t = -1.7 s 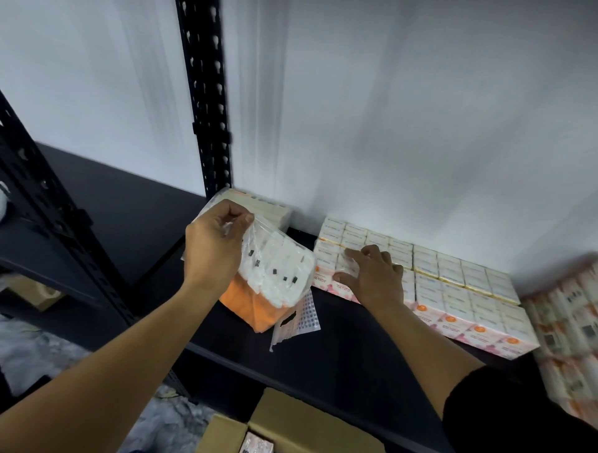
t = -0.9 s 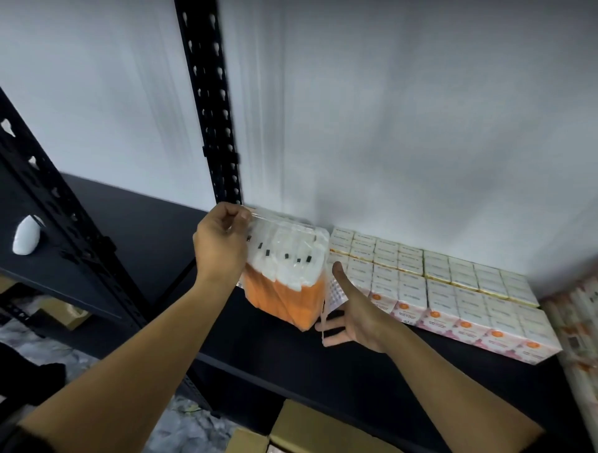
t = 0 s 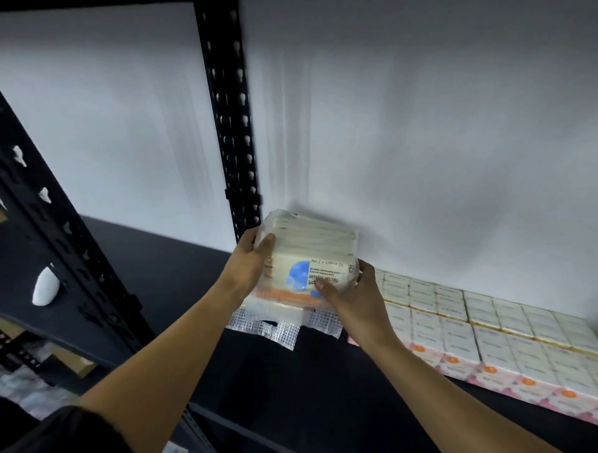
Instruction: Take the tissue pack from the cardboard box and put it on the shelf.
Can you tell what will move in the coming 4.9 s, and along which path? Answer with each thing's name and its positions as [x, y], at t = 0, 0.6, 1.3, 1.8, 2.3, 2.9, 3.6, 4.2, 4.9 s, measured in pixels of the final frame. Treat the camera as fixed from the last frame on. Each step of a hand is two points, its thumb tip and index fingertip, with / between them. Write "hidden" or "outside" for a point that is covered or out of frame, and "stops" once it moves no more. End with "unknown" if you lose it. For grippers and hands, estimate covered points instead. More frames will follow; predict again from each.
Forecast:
orange-topped facial tissue bag: [306, 262] [284, 261] [284, 261] [275, 264] [280, 263] [279, 233] [279, 251] stops
left hand: [273, 233]/[272, 227] [250, 241]/[251, 235] [240, 232]/[250, 240] [236, 253]/[237, 256] [252, 268]/[247, 286] [271, 241]/[258, 212] [285, 268]/[292, 234] [268, 247]/[245, 218] [264, 245]/[246, 229]
right hand: [317, 282]/[345, 260] [289, 289]/[309, 260] [298, 277]/[323, 247] [278, 264]/[293, 229] [285, 251]/[291, 234] [290, 254]/[298, 240] [291, 255]/[310, 232] [291, 247]/[303, 251] [293, 246]/[320, 237]

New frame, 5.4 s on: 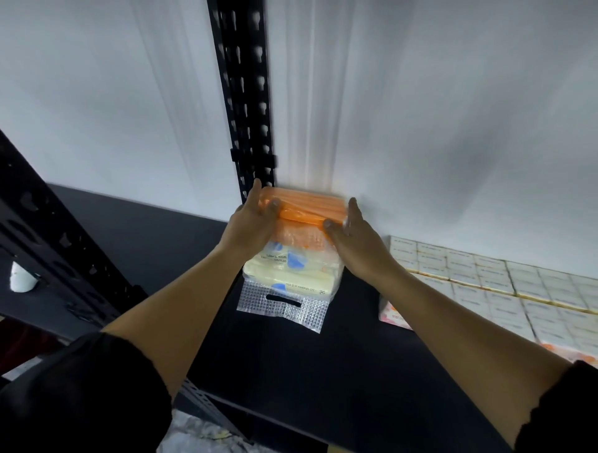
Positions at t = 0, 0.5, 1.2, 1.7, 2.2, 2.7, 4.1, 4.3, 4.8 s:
left hand: [276, 196]/[260, 176] [274, 189]/[275, 184] [435, 328]/[435, 301] outside outside outside outside outside outside
right hand: [326, 217]/[352, 196] [352, 213]/[370, 194] [499, 342]/[491, 302] outside outside outside outside outside unknown

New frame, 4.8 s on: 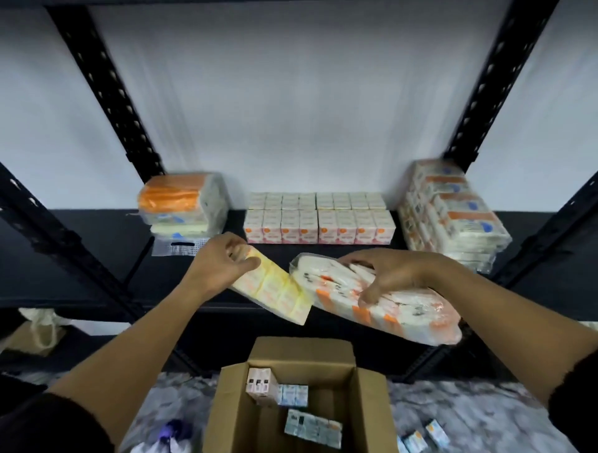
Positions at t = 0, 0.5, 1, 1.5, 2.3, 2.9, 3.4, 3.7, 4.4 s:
yellow pocket tissue pack: [271, 285] [281, 215] [328, 194] [364, 169] [321, 231] [306, 254] [296, 248] [296, 246] [282, 238]
long orange-striped tissue pack: [374, 299] [379, 235] [429, 225] [444, 199] [401, 231] [363, 252] [353, 256] [349, 251] [355, 255]
left hand: [260, 259]/[249, 246] [263, 193]/[245, 187] [304, 176]/[289, 173] [341, 154]/[319, 155] [296, 222]/[284, 220] [287, 275]/[282, 247] [275, 252]/[283, 234] [278, 278]/[281, 233] [258, 253]/[266, 225]
right hand: [362, 305]/[337, 261] [362, 232]/[365, 190] [423, 201]/[442, 189] [453, 175]/[444, 180] [409, 209]/[404, 213] [374, 233]/[370, 226] [365, 236]/[363, 230] [362, 233]/[361, 225] [365, 234]/[370, 230]

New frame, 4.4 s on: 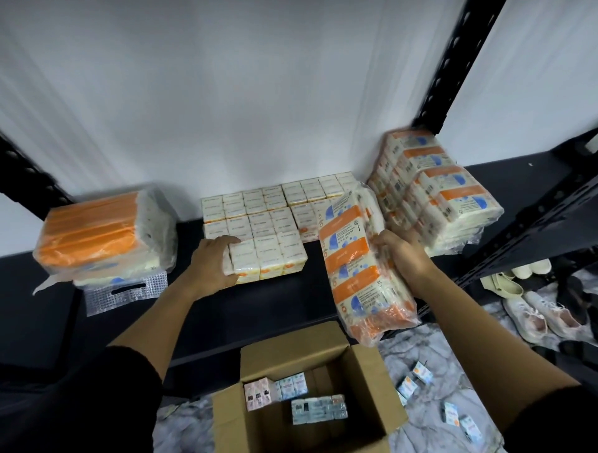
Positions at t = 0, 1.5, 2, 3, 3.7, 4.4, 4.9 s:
yellow pocket tissue pack: [265, 257] [255, 265] stops
long orange-striped tissue pack: [364, 266] [424, 171] [418, 160] [443, 147] [440, 156] [443, 157] [450, 157]
left hand: [237, 279]/[237, 241] [441, 160]/[417, 151] [423, 135]/[422, 110] [454, 153]/[438, 147] [457, 157]/[425, 147] [439, 162]/[415, 145] [372, 201]/[351, 183]
right hand: [372, 240]/[369, 230] [490, 148]/[477, 142] [462, 131]/[458, 74] [485, 132]/[480, 147] [475, 139]/[479, 149] [476, 143]/[476, 128] [406, 192]/[411, 164]

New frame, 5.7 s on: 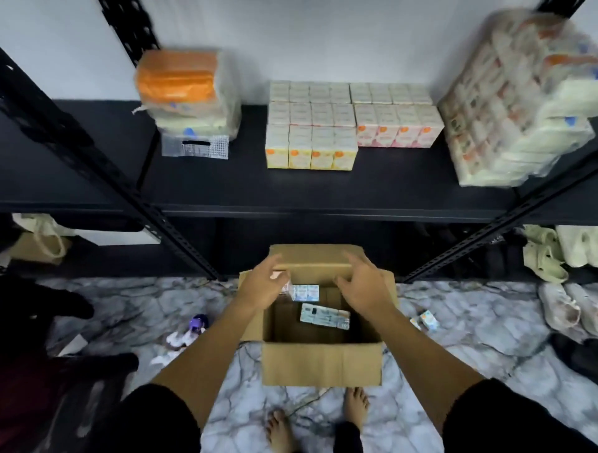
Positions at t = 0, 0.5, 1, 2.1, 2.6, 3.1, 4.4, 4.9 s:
pink pocket tissue pack: [281, 281] [281, 281] [286, 283] [288, 283] [293, 270] [318, 247] [403, 126] [387, 124]
blue pocket tissue pack: [325, 317] [325, 317] [316, 313] [342, 300] [359, 274] [401, 245] [427, 141] [410, 155]
left hand: [289, 272]/[283, 254] [287, 291]/[283, 273] [288, 293]/[283, 269] [287, 295]/[276, 266] [291, 276]/[266, 238] [320, 241]/[287, 192] [413, 120]/[391, 77] [394, 116]/[378, 71]
right hand: [334, 274]/[343, 254] [327, 303]/[330, 286] [314, 319]/[318, 298] [341, 311]/[347, 286] [366, 286]/[377, 250] [440, 244]/[421, 242] [449, 109]/[449, 124] [439, 130]/[447, 154]

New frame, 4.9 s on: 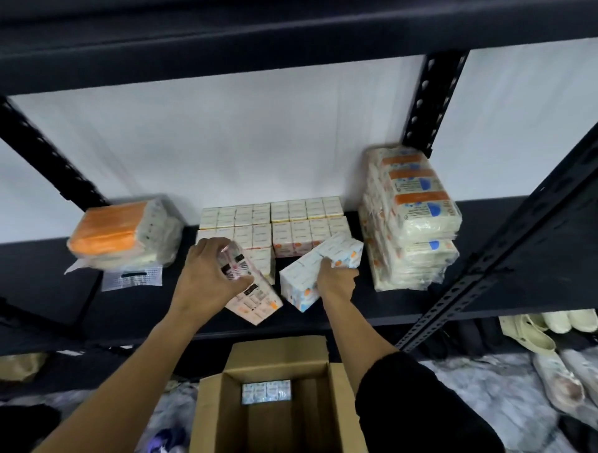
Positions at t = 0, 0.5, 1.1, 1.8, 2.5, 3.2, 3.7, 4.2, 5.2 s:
pink pocket tissue pack: [247, 285] [238, 285] [244, 281] [242, 271] [199, 264] [196, 276] [216, 288] [224, 297] [211, 302]
blue pocket tissue pack: [320, 270] [315, 262] [315, 261] [341, 255] stops
left hand: [252, 278]/[234, 244] [241, 278]/[220, 244] [246, 274]/[225, 242] [239, 263]/[219, 219] [166, 280]/[154, 237] [162, 268]/[164, 255] [181, 302]/[176, 266] [190, 313]/[185, 278] [182, 298]/[175, 273]
right hand: [327, 258]/[345, 274] [316, 266]/[325, 266] [306, 283]/[311, 256] [271, 269]/[262, 239] [230, 286]/[236, 235] [228, 297]/[228, 248] [245, 292]/[262, 262] [246, 309]/[269, 278] [238, 302]/[262, 270]

